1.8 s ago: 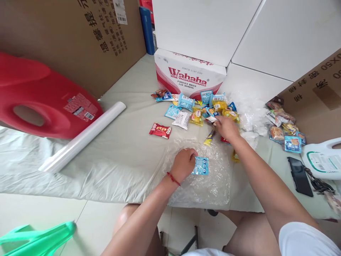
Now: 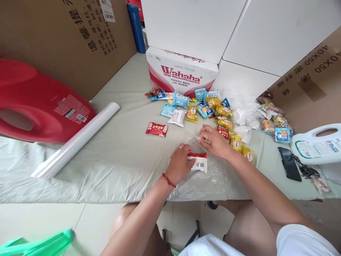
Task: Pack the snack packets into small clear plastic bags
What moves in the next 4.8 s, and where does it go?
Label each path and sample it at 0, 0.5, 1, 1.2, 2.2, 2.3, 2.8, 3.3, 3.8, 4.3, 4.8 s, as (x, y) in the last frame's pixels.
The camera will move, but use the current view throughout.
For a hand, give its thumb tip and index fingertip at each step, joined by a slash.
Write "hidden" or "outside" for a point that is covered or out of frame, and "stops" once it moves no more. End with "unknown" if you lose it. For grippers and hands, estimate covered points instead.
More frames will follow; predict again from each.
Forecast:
clear plastic wrap piece: (200, 169) (198, 173) (193, 173) (195, 173) (196, 173) (196, 173) (199, 173) (199, 173) (200, 173) (199, 171) (192, 160)
left hand: (192, 160)/(194, 153) (176, 154)/(171, 137) (150, 150)/(156, 146) (178, 160)/(193, 136) (190, 165)/(191, 165) (193, 162)/(189, 165) (192, 164)/(185, 171) (192, 164)/(186, 172) (191, 164)/(189, 163) (192, 167)/(190, 167) (188, 158)/(187, 167)
right hand: (198, 141)/(199, 142) (200, 170)/(189, 170) (203, 170)/(188, 171) (202, 170)/(187, 171) (203, 172)/(189, 171) (204, 173)/(190, 172) (227, 166)/(223, 162) (223, 158)/(218, 152) (208, 202)/(206, 190) (208, 188)/(199, 188) (196, 154)/(195, 155)

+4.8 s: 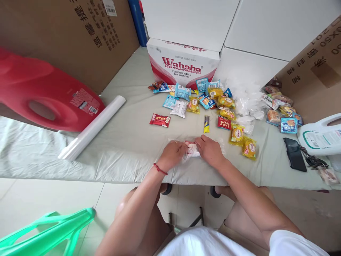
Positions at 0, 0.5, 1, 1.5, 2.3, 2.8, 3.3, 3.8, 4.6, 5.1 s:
light blue biscuit packet: hidden hidden hidden hidden hidden (201, 146) (192, 143) (194, 144) (198, 136) (199, 132)
red and white snack packet: (192, 149) (192, 147) (192, 148) (192, 149) (202, 149) (204, 151) (196, 151) (196, 152) (198, 142) (203, 135)
clear plastic wrap piece: (193, 149) (191, 146) (192, 147) (194, 149) (205, 149) (208, 150) (205, 149) (204, 151) (199, 144) (202, 135)
left hand: (188, 146)/(188, 155) (172, 141)/(172, 145) (185, 140)/(172, 127) (184, 141)/(181, 144) (196, 149)/(191, 142) (202, 153)/(195, 144) (197, 153)/(192, 149) (197, 156)/(198, 149) (197, 146)/(197, 145) (201, 137)/(203, 137)
right hand: (196, 143)/(196, 144) (197, 143)/(196, 143) (197, 143)/(196, 144) (198, 144)/(191, 145) (209, 146)/(208, 137) (213, 151)/(212, 137) (225, 156)/(226, 147) (223, 145)/(222, 149) (204, 148)/(200, 147) (199, 145)/(206, 133)

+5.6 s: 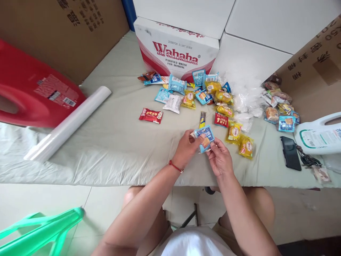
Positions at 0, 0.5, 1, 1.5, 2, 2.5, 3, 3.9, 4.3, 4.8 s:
light blue biscuit packet: (205, 138) (276, 135) (280, 127) (280, 123) (280, 124) stops
red and white snack packet: (206, 144) (238, 136) (260, 131) (276, 127) stops
clear plastic wrap piece: (205, 139) (274, 135) (279, 127) stops
clear plastic wrap piece: (244, 121) (244, 121) (244, 121) (244, 121) (244, 121) (259, 125) (204, 132) (214, 134) (221, 136) (214, 136)
left hand: (206, 137)/(201, 135) (215, 144)/(210, 142) (214, 152)/(211, 153) (194, 145)/(193, 144) (192, 142)/(192, 140) (196, 143)/(197, 141) (201, 125)/(201, 133) (204, 123)/(198, 134) (220, 142)/(213, 133) (202, 130)/(203, 138)
right hand: (211, 142)/(211, 138) (272, 141)/(285, 132) (273, 129)/(280, 125) (287, 114)/(284, 115) (252, 119)/(255, 118) (263, 124)/(270, 127) (204, 140)/(205, 141) (224, 130)/(223, 130) (227, 129)/(229, 133) (231, 132)/(221, 129)

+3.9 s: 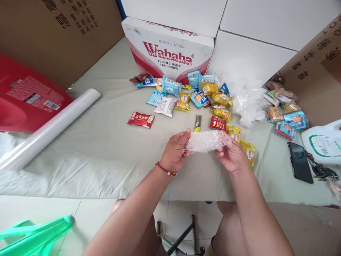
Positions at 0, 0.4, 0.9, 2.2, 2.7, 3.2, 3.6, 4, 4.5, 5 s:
clear plastic wrap piece: (205, 142) (214, 143) (205, 142) (205, 169) (202, 156) (199, 153) (206, 149) (214, 146) (198, 138) (214, 132)
left hand: (195, 128)/(190, 141) (214, 150)/(206, 140) (194, 137)/(195, 145) (207, 143)/(200, 154) (197, 136)/(195, 148) (191, 134)/(191, 144) (196, 133)/(193, 133) (213, 157)/(205, 157) (183, 133)/(180, 134) (206, 148)/(199, 141)
right hand: (219, 136)/(220, 136) (223, 135)/(226, 140) (227, 139)/(216, 134) (213, 151)/(211, 147) (224, 140)/(223, 142) (209, 145)/(211, 148) (221, 137)/(223, 140) (223, 136)/(227, 139) (223, 141)/(221, 145) (204, 145)/(202, 147)

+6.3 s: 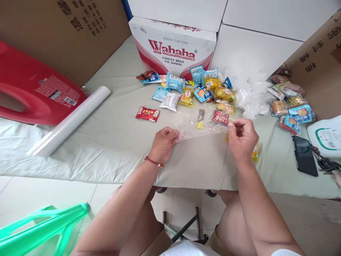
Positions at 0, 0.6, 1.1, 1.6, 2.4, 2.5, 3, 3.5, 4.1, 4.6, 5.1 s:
clear plastic wrap piece: (205, 124) (211, 128) (214, 126) (202, 131) (204, 147) (201, 149) (184, 158) (181, 149) (187, 150) (185, 145) (193, 152)
left hand: (180, 133)/(174, 136) (195, 150)/(197, 147) (201, 140)/(199, 144) (176, 132)/(177, 135) (189, 157)/(191, 136) (189, 157)/(192, 133) (188, 154)/(178, 133) (164, 136)/(157, 133) (191, 139)/(192, 140) (165, 134)/(165, 143) (165, 142)/(169, 147)
right hand: (231, 123)/(231, 124) (206, 136)/(209, 136) (196, 145)/(197, 143) (209, 141)/(213, 142) (210, 141)/(209, 134) (204, 145)/(203, 133) (187, 152)/(183, 136) (194, 140)/(197, 133) (188, 148)/(184, 140) (205, 137)/(204, 141) (209, 141)/(209, 146)

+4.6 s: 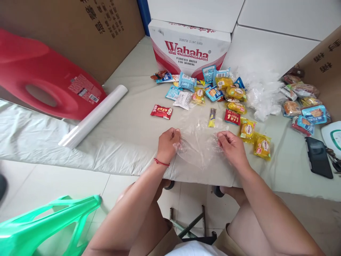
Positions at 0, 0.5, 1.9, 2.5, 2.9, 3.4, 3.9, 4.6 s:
clear plastic wrap piece: (199, 142) (207, 148) (208, 153) (200, 154) (197, 154) (199, 152) (200, 148) (202, 147)
left hand: (180, 130)/(179, 139) (181, 138)/(185, 142) (195, 136)/(195, 126) (184, 136)/(188, 128) (202, 138)/(201, 126) (197, 133)/(196, 122) (198, 132)/(196, 121) (195, 126)/(195, 118)
right hand: (219, 134)/(217, 138) (222, 138)/(221, 143) (232, 129)/(232, 121) (229, 147)/(227, 148) (222, 122)/(222, 117) (229, 120)/(235, 129) (230, 149)/(231, 154) (233, 127)/(234, 130)

